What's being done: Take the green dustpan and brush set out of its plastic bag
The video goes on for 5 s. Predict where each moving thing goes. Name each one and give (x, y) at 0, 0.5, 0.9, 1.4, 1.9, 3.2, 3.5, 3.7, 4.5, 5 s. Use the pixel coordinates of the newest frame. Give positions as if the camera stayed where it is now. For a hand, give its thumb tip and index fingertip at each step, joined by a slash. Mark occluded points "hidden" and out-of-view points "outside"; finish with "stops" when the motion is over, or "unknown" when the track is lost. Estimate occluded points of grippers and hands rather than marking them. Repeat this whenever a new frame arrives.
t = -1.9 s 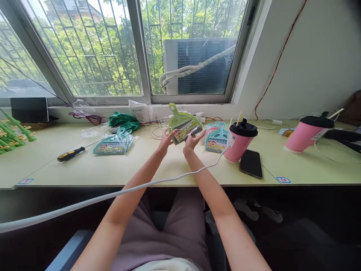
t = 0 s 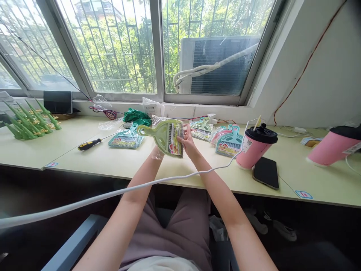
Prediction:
bagged green dustpan and brush set: (167, 137) (174, 133) (180, 131) (186, 130) (186, 132) (160, 140) (160, 142) (162, 142) (164, 143) (167, 142)

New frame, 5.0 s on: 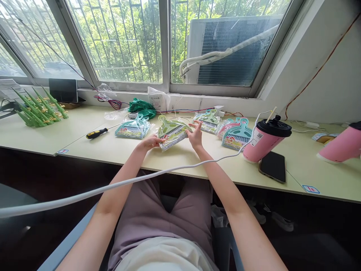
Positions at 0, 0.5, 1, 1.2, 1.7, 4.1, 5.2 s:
bagged green dustpan and brush set: (172, 132) (177, 130) (176, 127) (175, 125) (134, 125) stops
left hand: (166, 142)/(165, 137) (170, 138)/(163, 128) (167, 129)/(166, 133) (164, 129)/(165, 131) (123, 124)/(113, 120) unknown
right hand: (185, 129)/(190, 122) (191, 130)/(189, 132) (189, 130)/(188, 131) (187, 128)/(186, 131) (182, 128)/(177, 132) (175, 139)/(171, 141) (178, 139)/(174, 140)

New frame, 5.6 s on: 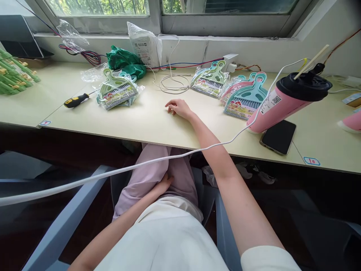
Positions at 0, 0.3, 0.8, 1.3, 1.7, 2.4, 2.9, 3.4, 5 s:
green dustpan: (209, 79) (209, 79) (209, 79) (206, 78) (194, 92) (176, 90) (171, 76) (177, 75) (166, 90)
small green hand brush: (209, 82) (209, 82) (209, 82) (206, 80) (194, 94) (177, 93) (173, 80) (179, 80) (171, 92)
clear plastic bag: (210, 80) (210, 80) (210, 80) (206, 79) (194, 92) (176, 90) (171, 76) (176, 75) (161, 79)
left hand: (173, 177)/(173, 174) (187, 195)/(192, 194) (175, 99)/(178, 98) (171, 98)/(176, 99) (170, 93)/(172, 96) (167, 93)/(164, 93) (160, 84)/(157, 78) (166, 81)/(162, 77) (151, 64)/(150, 63)
right hand: (170, 107)/(166, 108) (171, 106)/(166, 106) (201, 95)/(199, 86) (198, 88)/(202, 87) (188, 101)/(190, 101) (169, 105)/(165, 109) (173, 95)/(170, 96) (184, 92)/(185, 95) (177, 95)/(183, 93)

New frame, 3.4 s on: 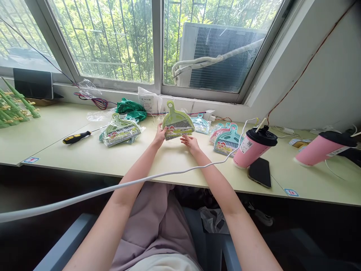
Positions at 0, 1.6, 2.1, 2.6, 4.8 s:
green dustpan: (177, 122) (169, 133) (177, 127) (179, 123) (162, 138)
small green hand brush: (178, 125) (173, 134) (180, 129) (181, 126) (193, 145)
clear plastic bag: (176, 122) (166, 125) hidden hidden (115, 119)
left hand: (168, 126)/(164, 122) (160, 115)/(158, 114) unknown
right hand: (182, 134)/(183, 136) (178, 136)/(182, 135) (184, 133)/(189, 132) (185, 132)/(190, 132) (200, 136)/(201, 136)

